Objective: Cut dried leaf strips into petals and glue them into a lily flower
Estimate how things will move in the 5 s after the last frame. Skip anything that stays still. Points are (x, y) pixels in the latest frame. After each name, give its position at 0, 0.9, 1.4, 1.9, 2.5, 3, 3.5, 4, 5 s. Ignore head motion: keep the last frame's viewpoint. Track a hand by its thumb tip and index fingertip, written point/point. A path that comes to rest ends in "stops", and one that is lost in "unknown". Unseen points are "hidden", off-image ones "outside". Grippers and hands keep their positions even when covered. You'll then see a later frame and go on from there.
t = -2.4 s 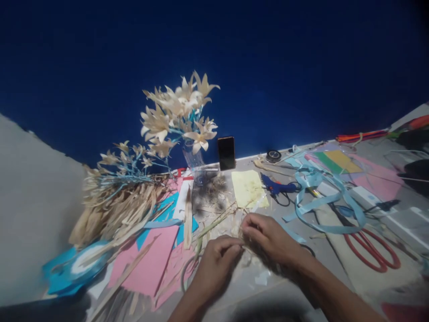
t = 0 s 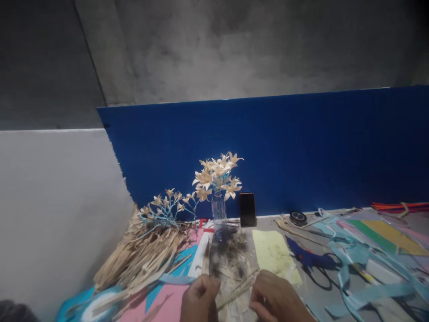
thin dried leaf strip: (236, 284) (247, 288) (242, 283) (239, 283) (247, 283) (247, 286) (259, 318) (254, 311) (254, 319)
left hand: (218, 275)/(207, 298) (237, 296)/(240, 318) (228, 283)/(232, 293) (215, 278)/(219, 285) (238, 290)/(238, 305) (244, 294)/(244, 310) (257, 315)/outside (256, 315)/(254, 321) (252, 303)/(249, 318)
right hand: (251, 301)/(257, 307) (259, 275)/(258, 282) (262, 280)/(258, 288) (266, 272)/(259, 273) (263, 277)/(257, 276) (261, 285)/(253, 284) (254, 290)/(254, 288) (255, 291)/(252, 292) outside

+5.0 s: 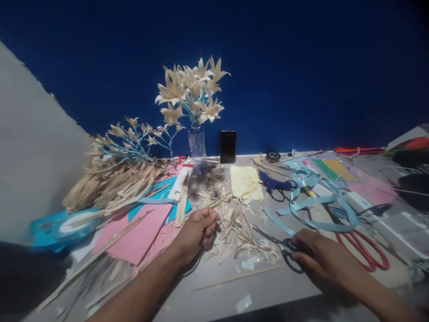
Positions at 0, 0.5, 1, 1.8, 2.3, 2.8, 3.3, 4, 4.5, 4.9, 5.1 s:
black-handled scissors: (282, 244) (282, 242) (288, 234) (245, 244) (243, 240) (284, 234) stops
thin dried leaf strip: (221, 221) (220, 219) (220, 217) (221, 212) (227, 220) (224, 219) (223, 217) (219, 215) (219, 209) (221, 220) (218, 219)
left hand: (220, 213)/(217, 221) (219, 213)/(217, 220) (219, 212)/(218, 220) (218, 211)/(220, 220) (225, 220)/(224, 232) (220, 215)/(223, 225) (221, 213)/(218, 221) (220, 211)/(217, 216) (220, 211)/(216, 220) (217, 212)/(216, 228) (215, 211)/(212, 229)
right hand: (296, 251)/(296, 251) (292, 249)/(295, 250) (292, 247)/(289, 253) (253, 259)/(247, 277) (249, 252)/(243, 269) (289, 245)/(292, 239) (295, 252)/(300, 246) (215, 211)/(223, 217) (222, 199)/(227, 205) (222, 222)/(223, 223) (225, 225)/(223, 226)

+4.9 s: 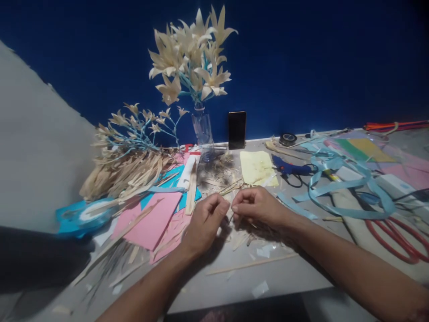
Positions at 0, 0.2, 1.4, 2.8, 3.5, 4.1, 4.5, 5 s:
left hand: (226, 200)/(226, 216) (224, 198)/(222, 218) (227, 207)/(230, 214) (231, 201)/(227, 214) (229, 203)/(231, 208) (225, 201)/(225, 205) (230, 205)/(228, 207) (229, 203)/(229, 207)

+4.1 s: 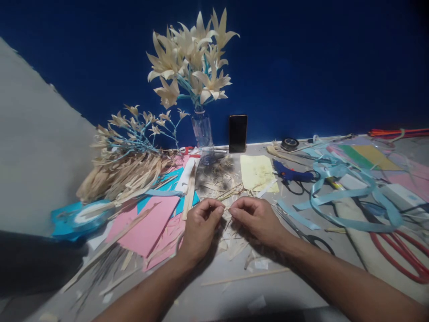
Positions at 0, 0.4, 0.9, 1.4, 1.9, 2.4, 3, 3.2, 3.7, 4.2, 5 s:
thin dried leaf strip: (227, 211) (229, 213) (229, 213) (229, 215) (228, 217) (229, 215) (228, 216) (227, 216) (224, 211) (231, 220) (222, 222)
left hand: (224, 207)/(223, 211) (228, 212)/(226, 214) (228, 210)/(227, 214) (231, 211)/(228, 216) (230, 210)/(223, 215) (231, 209)/(226, 215) (227, 214)/(233, 216) (224, 210)/(225, 219) (222, 202)/(219, 210) (226, 211)/(228, 219) (219, 205)/(219, 211)
right hand: (230, 210)/(232, 216) (231, 210)/(232, 215) (229, 210)/(236, 217) (228, 209)/(234, 219) (228, 214)/(231, 221) (229, 212)/(233, 220) (227, 214)/(230, 221) (228, 212)/(233, 221) (227, 210)/(233, 225) (227, 217)/(229, 231) (226, 221)/(225, 226)

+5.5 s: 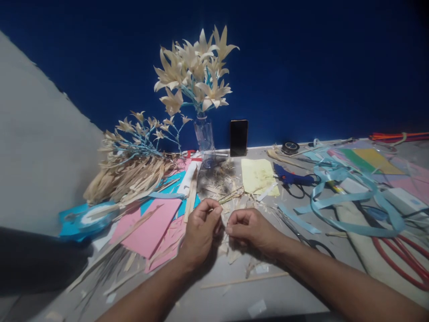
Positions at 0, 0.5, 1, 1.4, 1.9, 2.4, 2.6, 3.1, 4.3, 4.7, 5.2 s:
thin dried leaf strip: (224, 222) (228, 223) (228, 220) (231, 220) (230, 221) (230, 221) (227, 221) (231, 211) (228, 222) stops
left hand: (221, 207)/(220, 214) (216, 206)/(217, 211) (224, 217)/(232, 214) (230, 217)/(231, 221) (232, 219)/(230, 226) (231, 217)/(226, 221) (231, 221)/(229, 225) (232, 212)/(236, 203) (231, 215)/(221, 225) stops
right hand: (225, 231)/(231, 232) (235, 219)/(237, 226) (233, 221)/(232, 229) (230, 220)/(235, 227) (231, 219)/(233, 221) (229, 221)/(232, 223) (226, 221)/(233, 229) (232, 212)/(233, 220) (225, 226)/(228, 235) (224, 227)/(229, 227) (224, 224)/(227, 231)

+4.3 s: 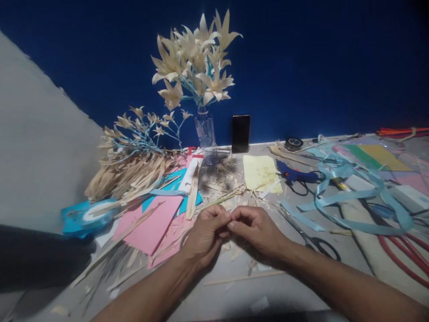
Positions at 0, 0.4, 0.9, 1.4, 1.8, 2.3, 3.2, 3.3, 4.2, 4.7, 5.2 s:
thin dried leaf strip: (230, 220) (228, 219) (229, 219) (229, 212) (231, 215) (232, 219) (232, 208) (233, 210) (233, 217) (233, 217) (210, 194)
left hand: (234, 212)/(223, 222) (230, 208)/(221, 221) (232, 210)/(225, 222) (226, 202)/(236, 203) (233, 211)/(234, 210) (237, 218)/(228, 222) (230, 208)/(225, 219) (232, 209)/(227, 221) (237, 216)/(234, 227) (239, 219)/(236, 229) (210, 191)/(205, 193)
right hand: (227, 224)/(230, 232) (226, 225)/(231, 225) (226, 222)/(229, 229) (230, 214)/(230, 220) (229, 216)/(230, 222) (228, 222)/(230, 229) (242, 193)/(238, 204) (234, 206)/(235, 206) (234, 219)/(233, 221) (233, 220)/(237, 222) (259, 175)/(259, 179)

